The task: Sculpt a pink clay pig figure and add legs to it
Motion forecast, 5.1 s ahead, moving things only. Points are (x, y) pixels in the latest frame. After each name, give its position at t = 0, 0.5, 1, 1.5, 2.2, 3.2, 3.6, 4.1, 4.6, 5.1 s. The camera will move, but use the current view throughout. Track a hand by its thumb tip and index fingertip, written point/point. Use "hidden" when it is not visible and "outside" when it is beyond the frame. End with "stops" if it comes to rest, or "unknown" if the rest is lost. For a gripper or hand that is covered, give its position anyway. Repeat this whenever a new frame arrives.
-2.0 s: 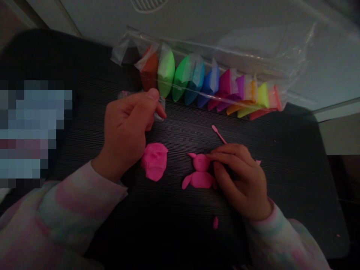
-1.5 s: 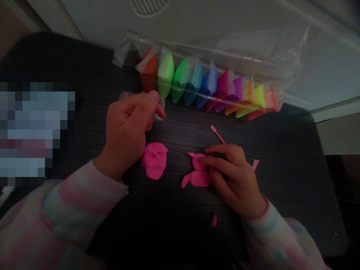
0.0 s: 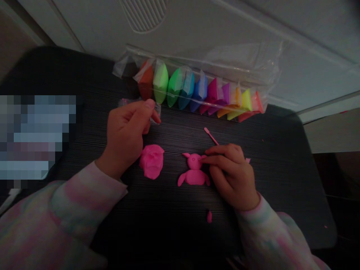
pink clay pig figure: (195, 170) (193, 170) (204, 148) (187, 154) stops
small pink clay ball (snout): hidden hidden hidden hidden hidden hidden (214, 152) (225, 150) hidden hidden
left hand: (150, 101)/(160, 125) (146, 115)/(154, 112) (146, 114)/(153, 100) (143, 96)/(147, 95) (187, 138)/(176, 109) (216, 149)/(204, 128) (218, 155)/(208, 133) (164, 112)/(179, 119) unknown
right hand: (213, 162)/(201, 164) (191, 192)/(191, 149) (210, 164)/(223, 134) (190, 173)/(199, 134) (233, 163)/(234, 148) (216, 156)/(212, 146) (211, 161)/(206, 151) (240, 145)/(228, 150) unknown

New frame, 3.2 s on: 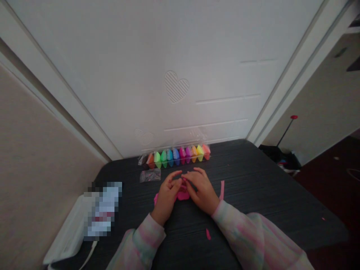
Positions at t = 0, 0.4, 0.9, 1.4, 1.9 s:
small pink clay ball (snout): hidden (184, 182) (180, 179) (175, 175) (169, 171)
left hand: (183, 180)/(181, 173) (184, 182)/(182, 175) (160, 173)/(167, 174) (166, 153)/(176, 151) (160, 148)/(172, 141)
right hand: (187, 184)/(181, 179) (184, 187)/(179, 183) (192, 175)/(192, 179) (172, 174)/(166, 172) (167, 175)/(163, 171)

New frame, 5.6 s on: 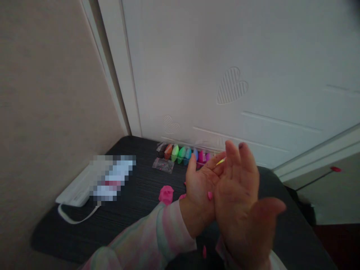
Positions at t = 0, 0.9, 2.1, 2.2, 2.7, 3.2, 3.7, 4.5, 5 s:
small pink clay ball (snout): (210, 196) (226, 179) (251, 181) (252, 181) (241, 169) (241, 169) (238, 170) (246, 176) (248, 177)
left hand: (197, 154)/(224, 152) (218, 147)/(231, 151) (249, 176)/(260, 185) (247, 173)/(258, 180) (243, 171)/(246, 169) (242, 169)/(242, 165) (238, 171)/(242, 170) (218, 172)/(220, 166) (123, 171)/(124, 162)

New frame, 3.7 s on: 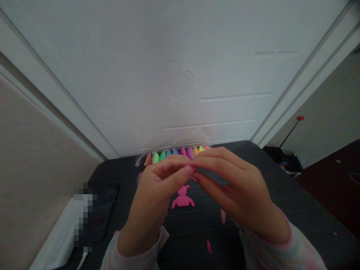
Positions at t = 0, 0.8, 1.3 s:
small pink clay ball (snout): (192, 168) (198, 172) (200, 172)
left hand: (193, 168)/(196, 166) (175, 177)/(181, 167) (103, 205)/(103, 194)
right hand: (196, 175)/(187, 166) (202, 177)/(195, 170) (203, 178)/(197, 170)

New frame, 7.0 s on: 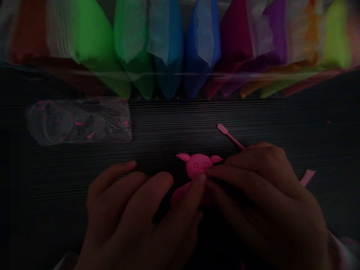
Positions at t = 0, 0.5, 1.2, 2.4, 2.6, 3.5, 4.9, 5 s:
small pink clay ball (snout): (201, 172) (201, 172) (202, 173) (201, 173) (200, 173) (197, 162) stops
right hand: (211, 180)/(205, 178) (221, 190)/(216, 182) (219, 187)/(215, 188) (213, 183)/(207, 173) (208, 180)/(201, 174) (234, 182)/(231, 180) unknown

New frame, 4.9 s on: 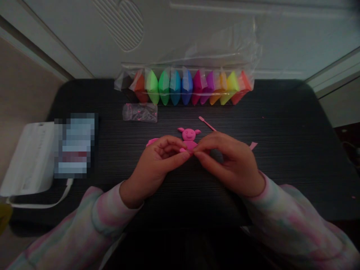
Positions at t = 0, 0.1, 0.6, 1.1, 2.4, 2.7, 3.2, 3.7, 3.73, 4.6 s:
small oblong pink clay scrap: (183, 151) (183, 151) (183, 152) (203, 183) stops
left hand: (191, 156)/(185, 148) (191, 155)/(187, 148) (191, 156)/(186, 150) (203, 188)/(206, 187) (193, 155)/(196, 160) (201, 167)/(208, 167) (202, 171)/(201, 186) (206, 195)/(204, 190) (206, 194)/(206, 190) (202, 173)/(191, 182)
right hand: (197, 155)/(193, 155) (205, 149)/(201, 150) (197, 155)/(192, 154) (209, 138)/(214, 139) (197, 160)/(188, 152) (216, 129)/(216, 126) (214, 131)/(215, 134) stops

